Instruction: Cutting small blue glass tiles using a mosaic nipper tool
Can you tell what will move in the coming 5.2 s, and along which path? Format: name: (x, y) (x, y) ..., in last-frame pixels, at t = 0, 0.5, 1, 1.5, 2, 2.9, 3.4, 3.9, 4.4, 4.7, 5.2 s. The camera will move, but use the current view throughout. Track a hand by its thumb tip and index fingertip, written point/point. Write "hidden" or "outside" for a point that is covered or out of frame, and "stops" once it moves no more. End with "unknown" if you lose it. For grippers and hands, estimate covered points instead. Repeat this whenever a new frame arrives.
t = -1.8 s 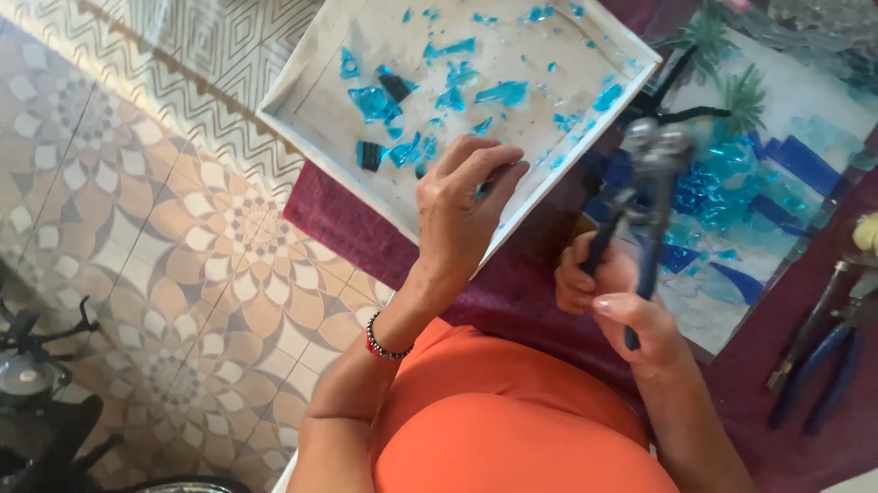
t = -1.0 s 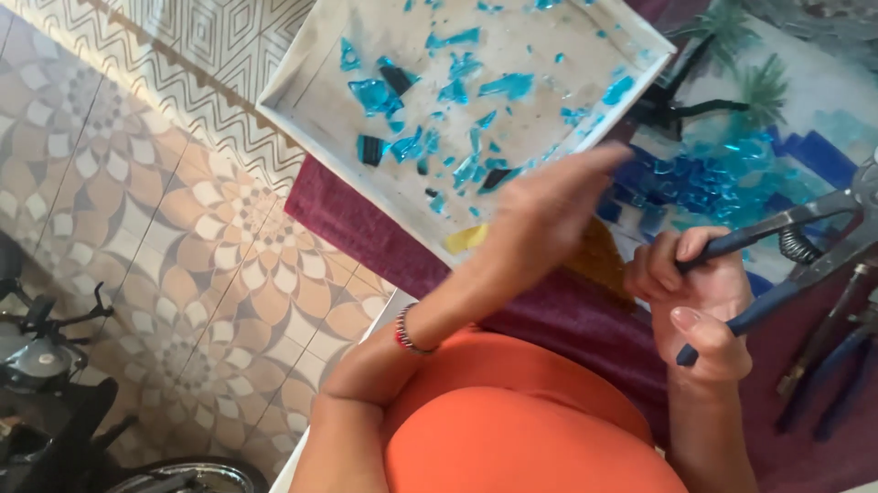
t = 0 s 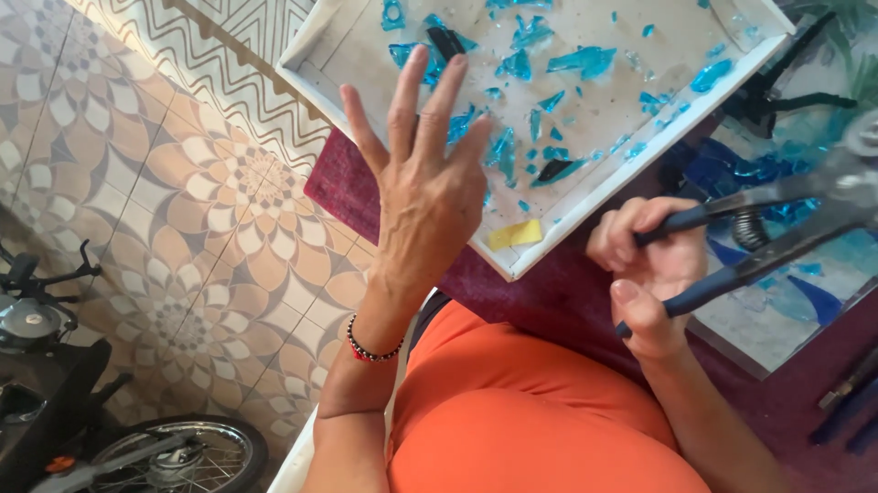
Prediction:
blue-handled wheeled mosaic nipper: (782, 219) (771, 230) (771, 231) (775, 219) (740, 192) (616, 223) (608, 224) (603, 230) (602, 224) (600, 223) (593, 225)
small translucent blue glass shard: (502, 155) (502, 155) (523, 152) (547, 148) (539, 150) (574, 144) (567, 144) stops
left hand: (458, 132)/(487, 130) (452, 119)/(467, 130) (519, 157)/(502, 166) (549, 168)/(545, 122) (550, 164)/(558, 128) (581, 176)/(568, 125) (569, 172)/(558, 128) (573, 182)/(563, 138) stops
right hand: (620, 277)/(643, 236) (616, 263)/(651, 228) (612, 271)/(646, 232) (606, 269)/(644, 224) (611, 277)/(634, 222) (595, 342)/(573, 285) (584, 340)/(566, 286) (586, 346)/(575, 318) (594, 336)/(570, 297) (584, 330)/(569, 296) (572, 326)/(568, 299)

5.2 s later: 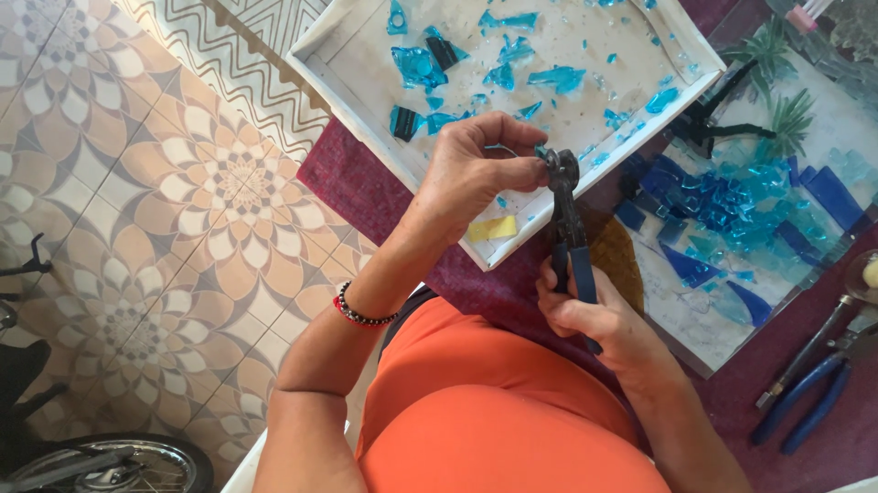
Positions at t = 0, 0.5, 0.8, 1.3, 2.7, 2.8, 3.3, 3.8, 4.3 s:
right hand: (545, 311)/(542, 287) (551, 318)/(535, 285) (552, 312)/(539, 288) (546, 304)/(543, 287) (564, 330)/(533, 283) (564, 326)/(537, 283) (558, 312)/(543, 288) (561, 307)/(554, 289) (566, 312)/(550, 285)

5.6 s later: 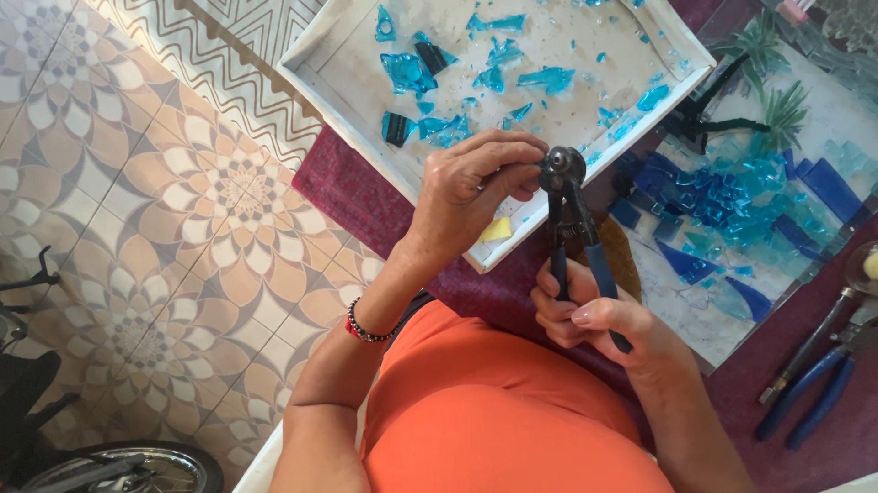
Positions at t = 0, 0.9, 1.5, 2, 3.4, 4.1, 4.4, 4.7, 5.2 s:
blue-handled wheeled mosaic nipper: (569, 215) (595, 207) (599, 206) (601, 206) (574, 215) (571, 215) stops
small translucent blue glass shard: (543, 163) (540, 149) (540, 148) (530, 131) (555, 157) (553, 158) (554, 158) (553, 159) hidden
left hand: (529, 166)/(542, 160) (530, 160)/(539, 144) (540, 152)/(537, 135) (525, 149)/(533, 103) (543, 157)/(550, 147) (541, 158)/(549, 149) (542, 159)/(549, 149) (542, 160)/(550, 151) (516, 110)/(583, 116)
right hand: (570, 323)/(542, 292) (576, 315)/(553, 276) (576, 318)/(554, 275) (575, 314)/(552, 269) (557, 329)/(529, 283) (556, 325)/(531, 283) (556, 325)/(529, 281) (554, 320)/(535, 284) (556, 325)/(538, 287)

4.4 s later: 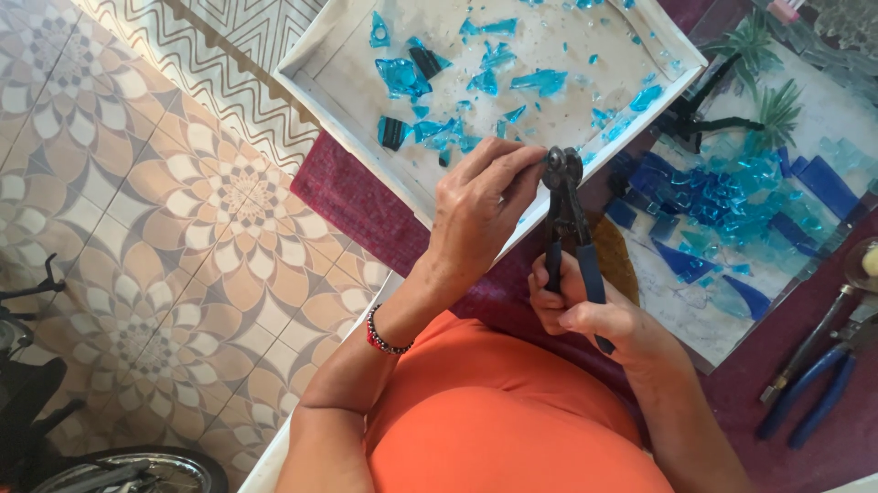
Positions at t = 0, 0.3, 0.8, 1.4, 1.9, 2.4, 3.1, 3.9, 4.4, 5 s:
blue-handled wheeled mosaic nipper: (565, 215) (566, 216) (562, 215) (563, 210) (668, 152) (622, 109) (757, 132) (773, 147) (671, 96) (666, 106)
small translucent blue glass shard: (547, 159) (547, 160) hidden hidden (551, 155) (545, 155) (530, 147) (539, 155) (545, 162) (546, 175)
left hand: (536, 160)/(543, 150) (536, 162)/(544, 152) (509, 112)/(576, 117) (514, 112)/(567, 117) (451, 119)/(546, 93) (468, 155)/(537, 99) (527, 161)/(519, 93) (541, 172)/(524, 135) (537, 172)/(539, 165) (539, 158)/(549, 163)
right hand: (553, 325)/(527, 282) (552, 320)/(532, 284) (553, 324)/(535, 287) (551, 309)/(543, 279) (568, 234)/(606, 214) (535, 169)/(564, 161) (629, 183)/(665, 171) (647, 196)/(695, 180) (564, 175)/(609, 155) (541, 173)/(590, 163)

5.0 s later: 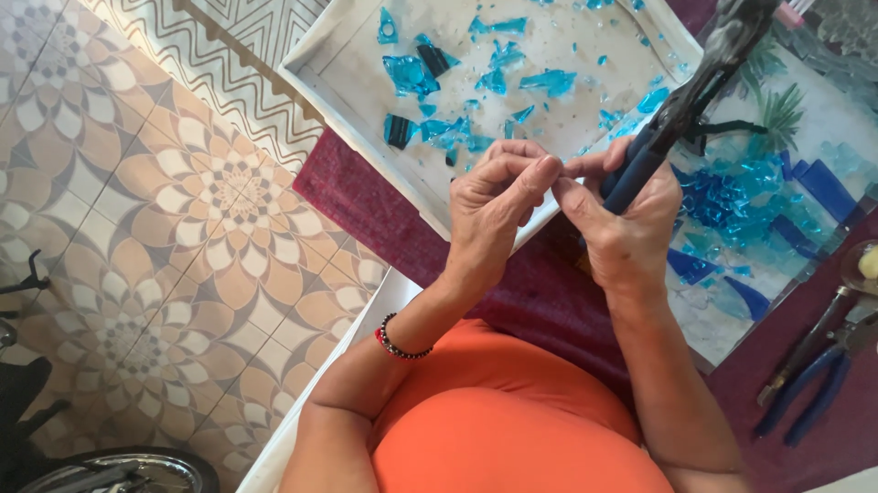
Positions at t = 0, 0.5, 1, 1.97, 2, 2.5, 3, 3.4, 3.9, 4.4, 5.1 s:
blue-handled wheeled mosaic nipper: (679, 112) (678, 113) (671, 113) (574, 223) (573, 222) (569, 217) stops
small translucent blue glass shard: (557, 179) (557, 189) (555, 196) (546, 161) (545, 161) (539, 160) stops
left hand: (551, 163)/(560, 168) (551, 195)/(560, 173) (555, 201)/(557, 183) (539, 168)/(538, 154) (538, 168)/(537, 153) (533, 166)/(532, 149) (530, 162)/(531, 149) (528, 165)/(525, 148) (528, 168)/(529, 154) stops
right hand: (550, 177)/(600, 169) (555, 189)/(607, 176) (558, 195)/(603, 176) (574, 329)/(535, 285) (574, 329)/(534, 285) (571, 320)/(544, 283) (561, 314)/(543, 282) (559, 312)/(543, 280) (564, 320)/(539, 284) stops

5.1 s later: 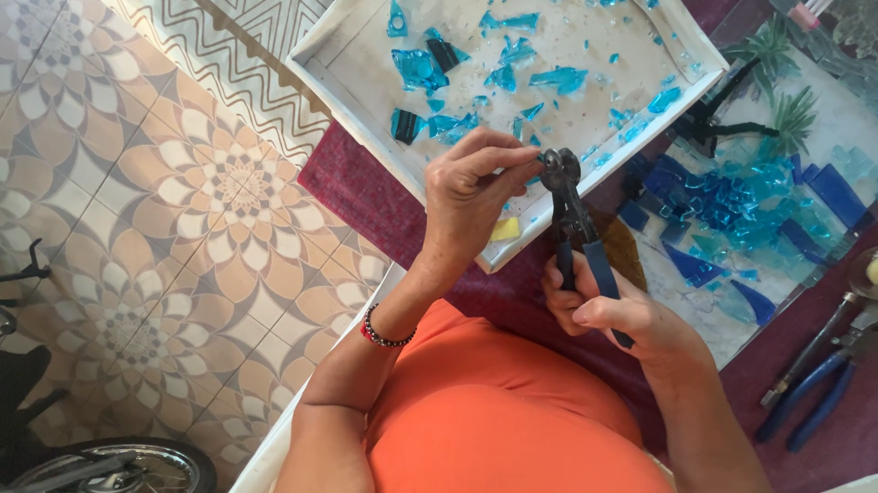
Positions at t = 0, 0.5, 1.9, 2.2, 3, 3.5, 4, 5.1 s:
blue-handled wheeled mosaic nipper: (571, 216) (572, 217) (582, 215) (578, 216) (577, 212) (607, 202) (696, 213) (656, 210)
left hand: (536, 164)/(537, 152) (538, 164)/(536, 151) (538, 165)/(536, 149) (538, 170)/(539, 154) (533, 165)/(538, 151) (540, 163)/(547, 133) (599, 177)/(601, 170) (458, 133)/(458, 128)
right hand: (572, 320)/(546, 283) (569, 316)/(553, 285) (574, 321)/(547, 278) (578, 327)/(546, 283) (575, 315)/(551, 279) (597, 309)/(557, 264) (658, 332)/(629, 282) (590, 341)/(569, 266)

